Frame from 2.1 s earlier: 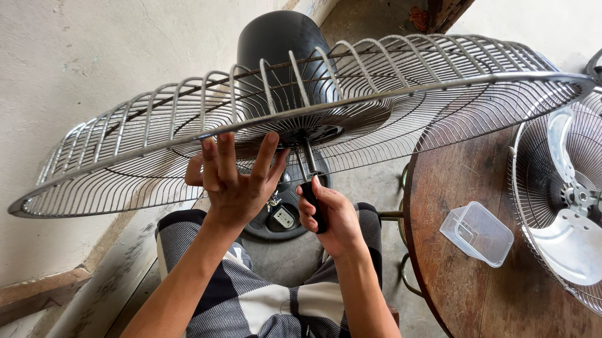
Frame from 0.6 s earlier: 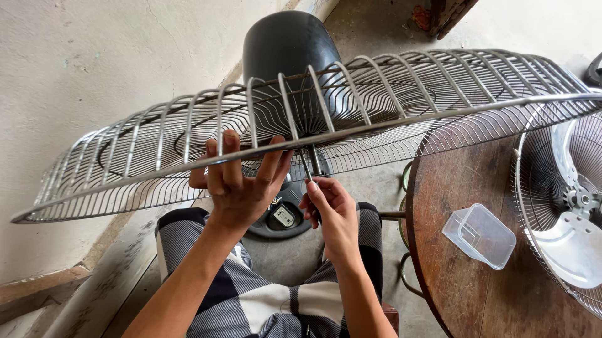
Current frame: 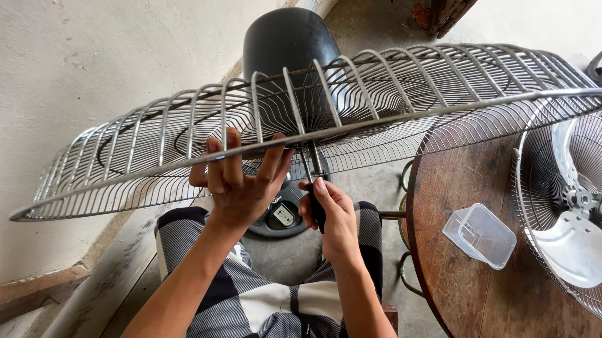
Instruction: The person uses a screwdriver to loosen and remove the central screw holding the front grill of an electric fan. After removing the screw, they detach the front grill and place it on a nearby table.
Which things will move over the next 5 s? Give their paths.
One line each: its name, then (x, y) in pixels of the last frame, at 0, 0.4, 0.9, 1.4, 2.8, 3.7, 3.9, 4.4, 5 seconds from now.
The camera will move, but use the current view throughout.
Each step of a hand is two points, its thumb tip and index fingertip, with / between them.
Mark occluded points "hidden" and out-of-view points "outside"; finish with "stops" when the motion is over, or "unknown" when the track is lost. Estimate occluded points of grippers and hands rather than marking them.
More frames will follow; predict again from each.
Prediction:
black-handled screwdriver: (313, 192) (313, 192) (314, 192) (313, 185) (314, 182) (315, 177) (316, 178) (316, 191) (319, 191)
right hand: (320, 180)/(300, 187) (323, 177)/(301, 191) (324, 183)/(314, 186) (310, 190)/(311, 183) (314, 187)/(304, 186) (316, 185)/(307, 184) (319, 184)/(306, 185) (326, 180)/(307, 194) (329, 179)/(317, 199)

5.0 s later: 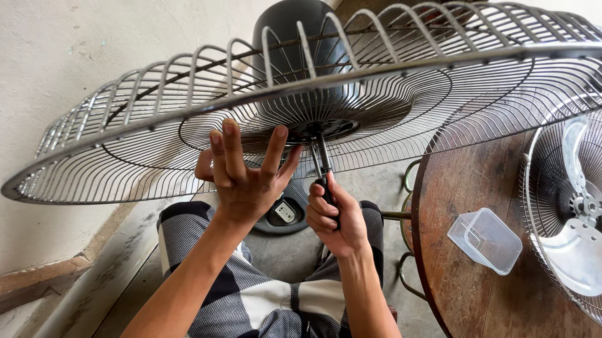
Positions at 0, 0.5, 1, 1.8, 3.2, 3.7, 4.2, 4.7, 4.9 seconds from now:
black-handled screwdriver: (324, 186) (321, 185) (318, 176) (320, 187) (334, 196) (567, 263) outside outside outside
rear wire fan grill: (312, 120) (314, 127) (313, 125) (314, 127) (313, 123) (314, 156) (327, 180) (314, 150) (315, 142)
left hand: (289, 157)/(279, 133) (292, 161)/(281, 138) (293, 160)/(283, 138) (296, 157)/(286, 137) (295, 157)/(282, 138) (263, 193)/(217, 179) (231, 165)/(152, 145) (137, 125)/(116, 124) (116, 132)/(101, 123)
right hand: (335, 175)/(322, 194) (321, 186)/(321, 183) (321, 184)/(317, 181) (336, 178)/(315, 185) (349, 183)/(324, 192) (490, 198)/(475, 196) (578, 158)/(567, 140) (553, 147)/(544, 149) (569, 142)/(556, 143)

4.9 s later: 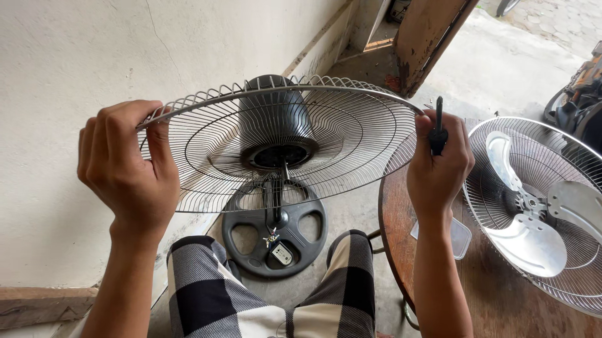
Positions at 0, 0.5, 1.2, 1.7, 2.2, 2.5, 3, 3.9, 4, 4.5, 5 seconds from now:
black-handled screwdriver: (438, 134) (437, 151) (449, 213) (488, 282) (465, 288) (459, 285) (457, 280) (443, 284) stops
rear wire fan grill: (280, 148) (280, 154) (267, 162) stops
left hand: (159, 116)/(153, 113) (175, 127)/(152, 114) (294, 204)/(270, 173) (412, 279)/(413, 244) (433, 302)/(440, 270) (424, 298)/(432, 269) (415, 293)/(426, 265) (469, 291)/(477, 268) (481, 286)/(489, 265) (485, 260)/(485, 233) (470, 265)/(469, 238)
right hand: (421, 116)/(424, 122) (424, 132)/(423, 132) (434, 202)/(450, 176) (467, 279)/(482, 268) (457, 299)/(465, 285) (449, 295)/(456, 279) (445, 293)/(455, 275) (500, 309)/(514, 299) (510, 307)/(524, 298) (507, 273)/(520, 265) (485, 272)/(499, 261)

